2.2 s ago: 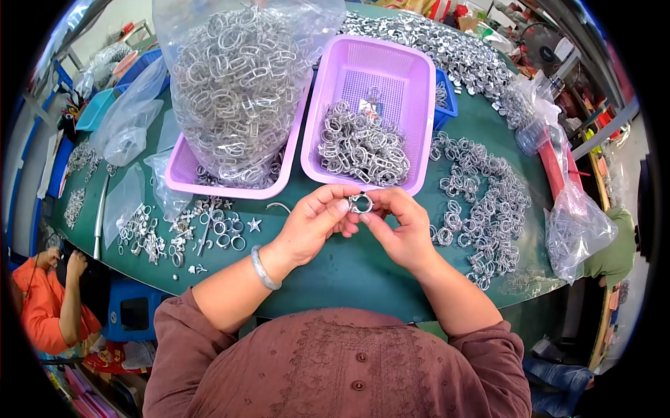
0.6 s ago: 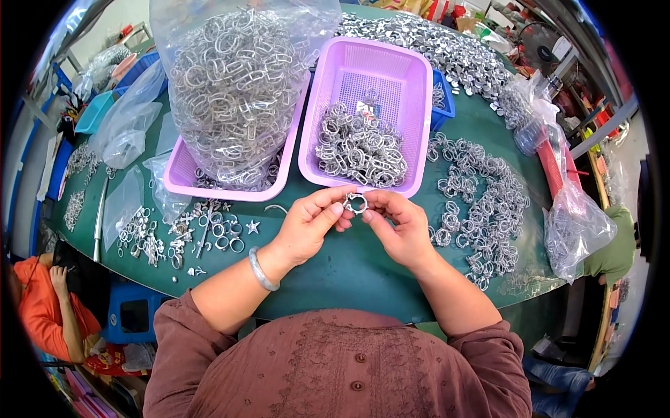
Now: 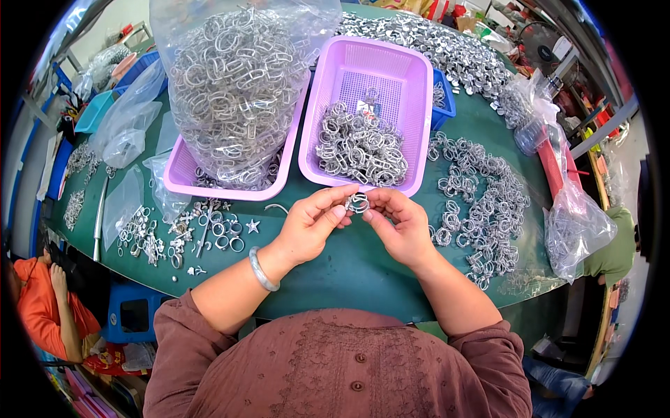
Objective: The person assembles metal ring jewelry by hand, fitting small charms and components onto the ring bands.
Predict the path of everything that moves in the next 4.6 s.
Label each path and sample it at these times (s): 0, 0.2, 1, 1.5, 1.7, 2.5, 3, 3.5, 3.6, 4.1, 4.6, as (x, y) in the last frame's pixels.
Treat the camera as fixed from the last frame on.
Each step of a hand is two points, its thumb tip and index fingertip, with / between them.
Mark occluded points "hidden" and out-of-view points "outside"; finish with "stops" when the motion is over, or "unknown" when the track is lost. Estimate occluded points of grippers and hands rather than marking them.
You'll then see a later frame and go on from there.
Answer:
left hand: (345, 208)/(355, 186) (344, 211)/(354, 183) (341, 205)/(352, 189) (338, 200)/(349, 190) (338, 200)/(349, 191) (338, 200)/(349, 196) (339, 200)/(348, 196) (340, 204)/(354, 192) (336, 202)/(352, 189) (349, 215)/(353, 191) (352, 224)/(356, 205)
right hand: (367, 214)/(367, 196) (367, 214)/(368, 198) (366, 215)/(364, 199) (369, 210)/(361, 198) (367, 212)/(361, 199) (367, 212)/(360, 202) (367, 211)/(359, 203) (369, 211)/(362, 205) (370, 211)/(362, 204) (364, 222)/(362, 210) (365, 220)/(366, 210)

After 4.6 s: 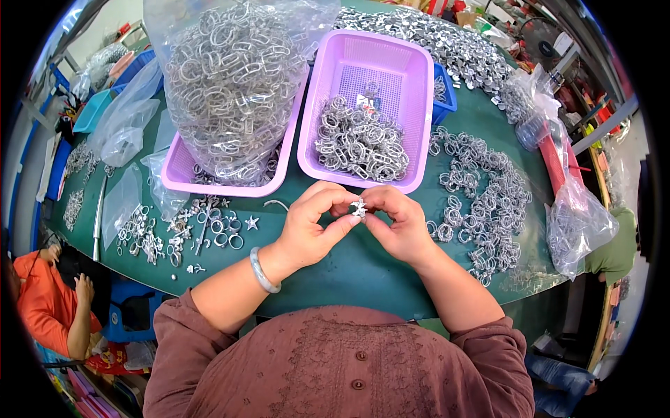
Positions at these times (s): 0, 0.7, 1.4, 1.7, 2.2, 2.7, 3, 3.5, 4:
right hand: (364, 216)/(366, 205) (362, 220)/(364, 199) (366, 214)/(374, 181) (365, 214)/(375, 181) (368, 213)/(371, 186) (370, 213)/(369, 197) (368, 215)/(364, 201) (367, 214)/(366, 196) (364, 217)/(372, 187)

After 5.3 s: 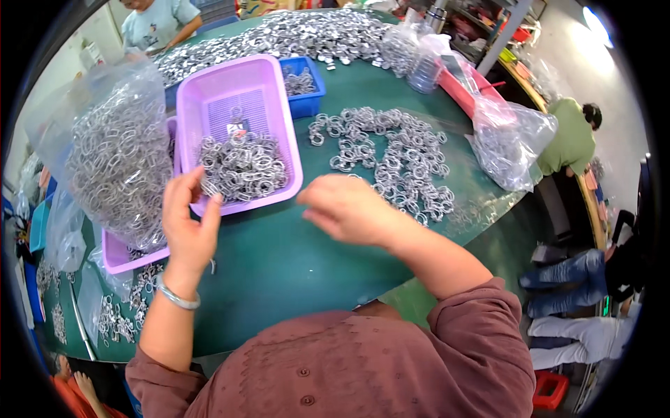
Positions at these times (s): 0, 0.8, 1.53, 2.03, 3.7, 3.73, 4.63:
silver metal ring with charm: hidden (411, 217) (261, 222) (264, 230) (272, 237) (273, 237) (266, 233)
left hand: (214, 197)/(203, 169) (238, 220)/(237, 197) (259, 239)/(260, 213) (263, 243)/(260, 219) (264, 245)/(269, 226) (264, 245)/(266, 225) (267, 248)/(257, 222)
right hand: (309, 216)/(308, 204) (415, 216)/(418, 213) (273, 218)/(269, 218) (269, 226)/(262, 229) (273, 240)/(264, 236) (274, 239)/(265, 234) (279, 241)/(270, 223)

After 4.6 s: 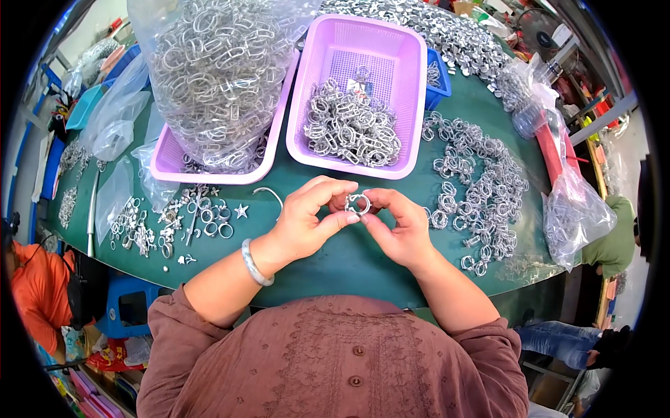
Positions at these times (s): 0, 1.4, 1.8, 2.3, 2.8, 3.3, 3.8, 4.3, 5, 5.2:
silver metal ring with charm: (358, 204) (357, 202) (359, 202) (358, 205) (357, 203) (354, 199) (349, 196) (346, 194) (346, 114) hidden
left hand: (351, 218)/(355, 189) (347, 215)/(350, 188) (349, 218)/(353, 190) (347, 214)/(351, 193) (346, 215)/(353, 179) (342, 205)/(350, 171) (337, 195)/(350, 172) (336, 195)/(350, 173) (333, 111)/(350, 112) (337, 82)/(350, 86)
right hand: (365, 216)/(367, 195) (364, 214)/(367, 193) (368, 211)/(371, 190) (366, 214)/(373, 185) (367, 213)/(376, 179) (372, 211)/(381, 179) (374, 209)/(380, 181) (376, 207)/(379, 183) (455, 214)/(457, 184) (450, 217)/(447, 193)

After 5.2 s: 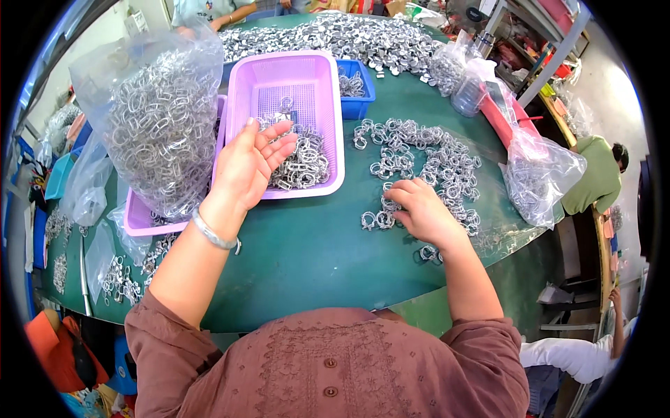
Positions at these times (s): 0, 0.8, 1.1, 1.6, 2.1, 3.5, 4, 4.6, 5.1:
silver metal ring with charm: (390, 204) (355, 208) (293, 213) (287, 211) (291, 218) stops
left hand: (257, 122)/(271, 121) (309, 230)/(312, 203) (290, 226)/(288, 191) (289, 226)/(281, 197) (293, 228)/(288, 201) (295, 231)/(286, 200) (296, 230)/(291, 209) stops
right hand: (400, 214)/(390, 193) (368, 210)/(364, 205) (309, 214)/(305, 215) (297, 220)/(291, 209) (305, 218)/(297, 209) (304, 216)/(295, 206) (304, 217)/(293, 207) (304, 214)/(292, 213) (307, 210)/(295, 210)

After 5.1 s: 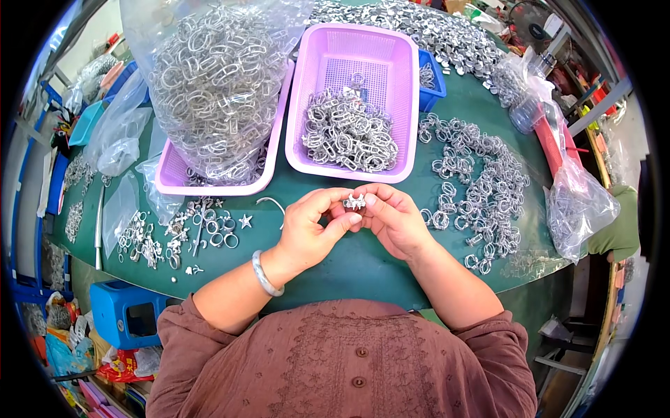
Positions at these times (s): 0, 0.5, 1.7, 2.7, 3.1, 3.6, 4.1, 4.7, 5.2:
silver metal ring with charm: (355, 202) (356, 202) (357, 202) (354, 201) (355, 203) (355, 203) (357, 204) (355, 204) (427, 124)
left hand: (354, 217)/(353, 194) (350, 210)/(353, 196) (349, 212)/(351, 193) (346, 208)/(346, 196) (346, 209)/(348, 192) (350, 213)/(348, 199) (353, 217)/(348, 204) (353, 218)/(348, 208) (346, 217)/(341, 197)
right hand: (368, 196)/(355, 193) (369, 197)/(355, 196) (370, 198)/(355, 195) (368, 199)/(353, 195) (369, 200)/(356, 190) (369, 199)/(353, 194) (369, 196)/(353, 193) (369, 195)/(353, 196) (438, 122)/(425, 124)

